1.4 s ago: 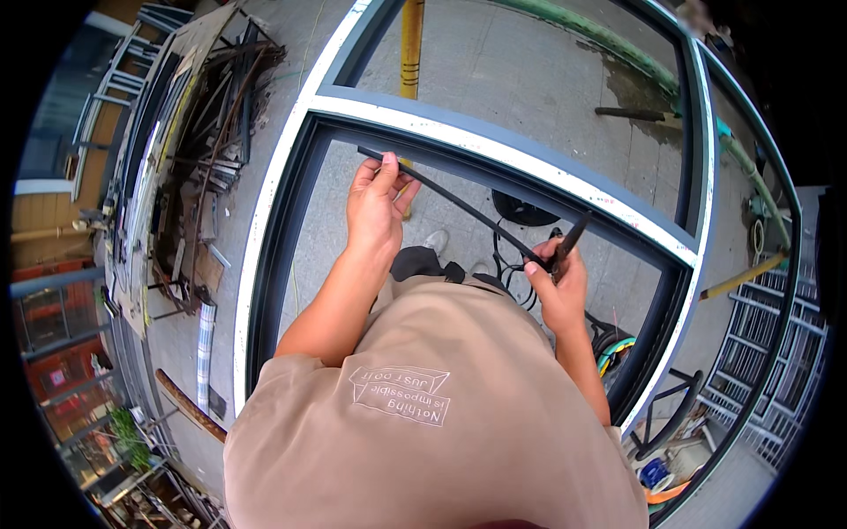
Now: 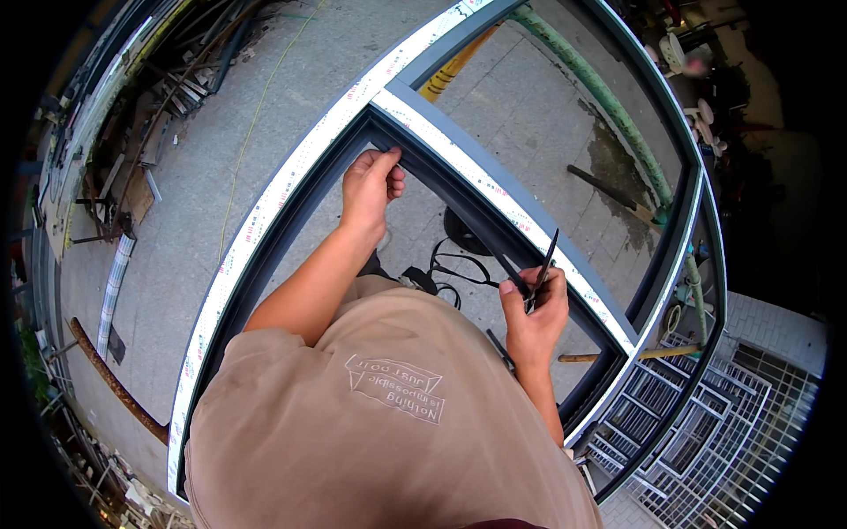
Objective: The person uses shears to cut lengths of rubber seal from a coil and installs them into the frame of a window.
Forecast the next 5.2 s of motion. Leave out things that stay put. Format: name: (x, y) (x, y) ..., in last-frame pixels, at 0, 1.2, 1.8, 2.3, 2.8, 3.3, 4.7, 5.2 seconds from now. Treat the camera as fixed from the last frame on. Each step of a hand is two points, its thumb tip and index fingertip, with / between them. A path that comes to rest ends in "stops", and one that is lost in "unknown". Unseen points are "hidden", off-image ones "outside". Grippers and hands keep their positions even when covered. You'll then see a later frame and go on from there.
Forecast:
black-handled metal shears: (541, 276) (535, 276) (539, 277) (539, 276) (532, 280) (527, 280) (509, 289) (557, 344)
black rubber seal strip: (457, 214) (461, 223) (462, 221) (461, 221) (461, 221) (460, 222) (479, 249) (495, 276)
left hand: (394, 148)/(393, 165) (378, 140)/(391, 151) (374, 137)/(387, 156) (382, 140)/(389, 159) (391, 151)/(399, 171) (393, 151)/(396, 173) (462, 215)/(459, 235) (453, 205)/(451, 223)
right hand: (506, 283)/(528, 281) (499, 284)/(521, 280) (503, 285)/(522, 281) (506, 288)/(526, 284) (501, 289)/(521, 286) (498, 290)/(519, 284) (482, 302)/(503, 291) (532, 346)/(544, 343)

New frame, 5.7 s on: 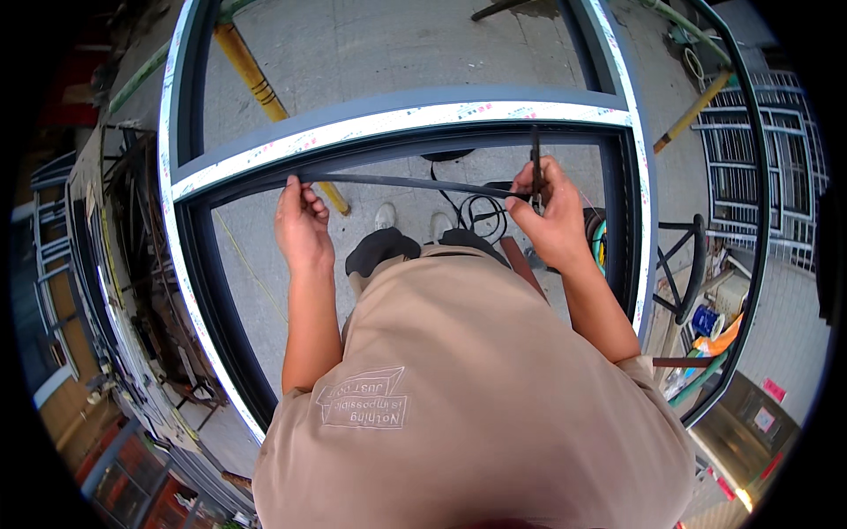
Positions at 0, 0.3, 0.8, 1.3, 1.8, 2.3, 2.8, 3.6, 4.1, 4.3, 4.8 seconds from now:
black-handled metal shears: (536, 175) (496, 172) (485, 173) (454, 213) (538, 240) (525, 345) (504, 221) (596, 256) (630, 191) (628, 165) (633, 172)
black rubber seal strip: (410, 183) (417, 179) (456, 194) (437, 218) (490, 202) (494, 237) (470, 208) (528, 202) (575, 184) (538, 163) (521, 152)
left hand: (290, 179)/(303, 186) (399, 208)/(404, 211) (460, 206)/(457, 192) (434, 211)/(427, 206) (462, 136)/(432, 131) (449, 88)/(418, 98) (450, 193)/(445, 200) (467, 170)/(462, 165) (516, 194)/(539, 182) (542, 229)/(549, 218) (562, 145)/(577, 162)
right hand: (510, 201)/(523, 185) (488, 202)/(501, 184) (471, 205)/(486, 190) (429, 242)/(445, 225) (515, 247)/(521, 249) (518, 348)/(525, 357) (489, 232)/(490, 214) (565, 253)/(571, 257) (621, 211)/(639, 213) (618, 190)/(638, 189) (621, 189)/(637, 193)

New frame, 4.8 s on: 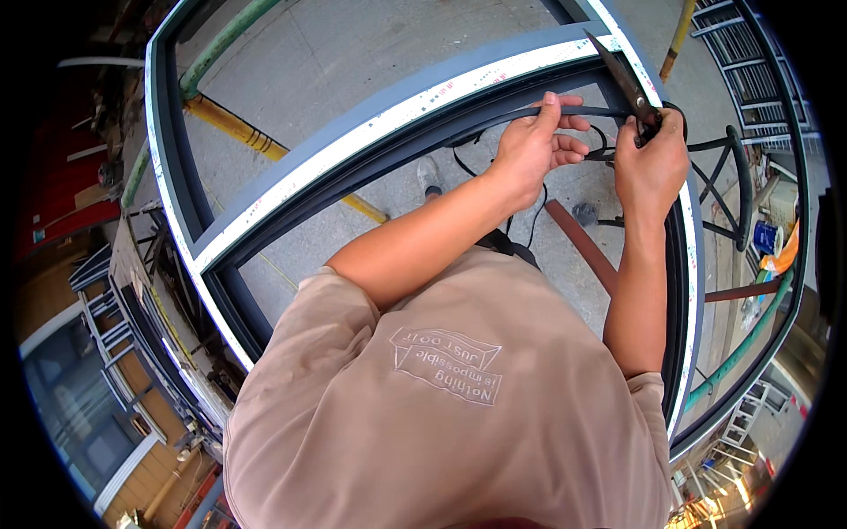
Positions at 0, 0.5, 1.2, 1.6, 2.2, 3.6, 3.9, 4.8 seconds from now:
black-handled metal shears: (637, 98) (616, 86) (610, 70) (614, 52) (617, 71) (566, 83) stops
black rubber seal strip: (510, 116) (488, 125) (419, 144) (420, 137) (424, 140) (464, 122) stops
left hand: (548, 94)/(574, 106) (519, 110)/(543, 123) (370, 171)/(395, 170) (367, 171)/(387, 172) (366, 175)/(385, 179) (492, 105)/(508, 116) (497, 104)/(515, 114) (531, 100)/(549, 117)
right hand: (631, 121)/(649, 120) (620, 110)/(636, 103) (618, 86)/(630, 76) (617, 69)/(629, 60) (618, 85)/(630, 71) (598, 98)/(608, 85) stops

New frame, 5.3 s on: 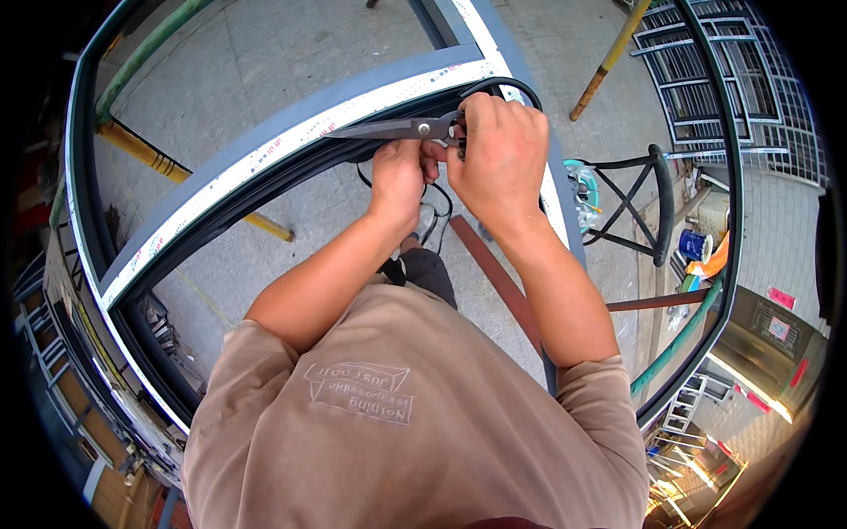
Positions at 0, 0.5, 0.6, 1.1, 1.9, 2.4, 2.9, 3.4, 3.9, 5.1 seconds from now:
black-handled metal shears: (422, 128) (406, 124) (406, 123) (405, 123) (572, 91) (563, 88) (560, 83) (553, 69) (495, 180) (465, 223)
black rubber seal strip: (324, 160) (311, 163) (328, 157) (325, 159) (399, 131) (403, 132) (397, 133) (383, 125) (390, 139) (398, 146)
left hand: (418, 126)/(436, 151) (407, 127)/(424, 123) (409, 131)/(420, 127) (411, 135)/(410, 122) (455, 136)/(459, 139) (457, 133)/(460, 142) (451, 112)/(459, 128) (459, 119)/(460, 125) (453, 123)/(462, 127) (453, 128)/(461, 131)
right hand: (466, 139)/(470, 124) (445, 130)/(457, 120) (442, 126)/(453, 118) (441, 123)/(446, 117) (532, 88)/(559, 94) (527, 86)/(554, 92) (527, 84)/(552, 91) (520, 70)/(543, 78) (495, 221)/(474, 190) (459, 227)/(440, 251)

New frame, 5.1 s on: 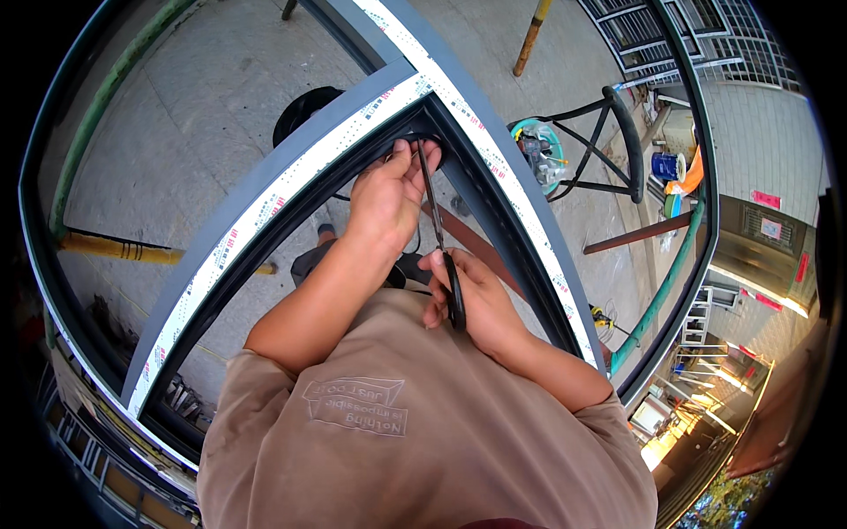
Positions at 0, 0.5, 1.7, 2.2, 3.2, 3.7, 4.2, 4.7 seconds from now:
black-handled metal shears: (439, 241) (427, 224) (418, 215) (406, 222) (415, 231) (414, 228) (410, 224) (436, 234)
left hand: (401, 143)/(410, 142) (401, 147)/(412, 145) (431, 171)/(426, 162) (430, 169)/(419, 163) (391, 145)/(413, 159) (391, 149)/(412, 162) (390, 149)/(418, 160) (391, 163)/(414, 164)
right hand: (434, 250)/(423, 272) (415, 228)/(417, 259) (406, 224)/(411, 258) (395, 228)/(396, 251) (402, 236)/(403, 254) (402, 235)/(399, 253) (398, 232)/(400, 252) (423, 256)/(429, 262)

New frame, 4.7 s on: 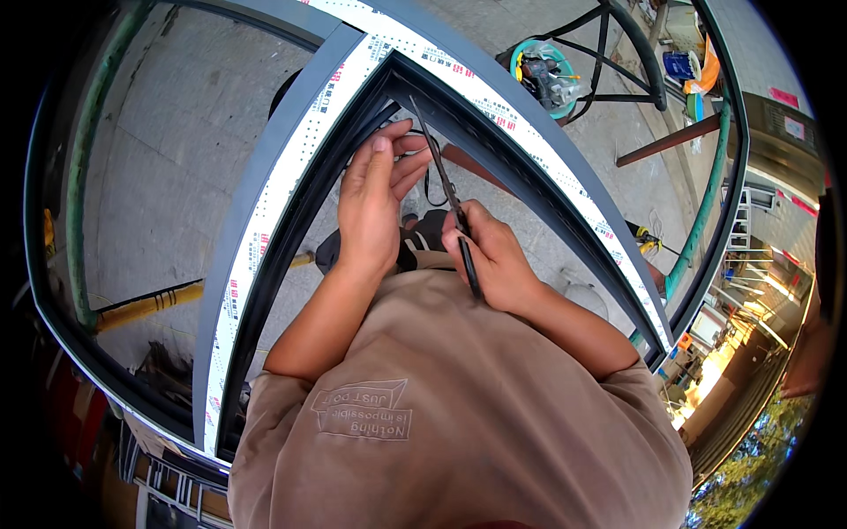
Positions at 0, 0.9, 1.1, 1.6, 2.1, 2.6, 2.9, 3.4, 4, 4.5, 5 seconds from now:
black-handled metal shears: (453, 201) (672, 165) (665, 173) (665, 176) (662, 181) (657, 182) (657, 182) (657, 179) (656, 176) (651, 173) (649, 173)
black rubber seal strip: (337, 179) (366, 133) (287, 249) (278, 265) (271, 265) (275, 262) (273, 258) (274, 260) (267, 269) (262, 265) (253, 278)
left hand: (379, 140)/(407, 131) (373, 132)/(368, 113) (381, 113)/(366, 105) (362, 112)/(352, 107) (358, 118)/(348, 117) (356, 116)/(359, 110) (354, 120)/(360, 107) (363, 111)/(368, 99) (345, 134)/(348, 126) (341, 131)/(346, 121) (323, 159)/(337, 130)
right hand: (444, 232)/(454, 233) (666, 180)/(635, 173) (659, 184)/(631, 172) (656, 192)/(630, 180) (653, 193)/(631, 180) (643, 191)/(630, 181) (643, 193)/(628, 182) (641, 193)/(628, 183) (637, 193)/(625, 182) stops

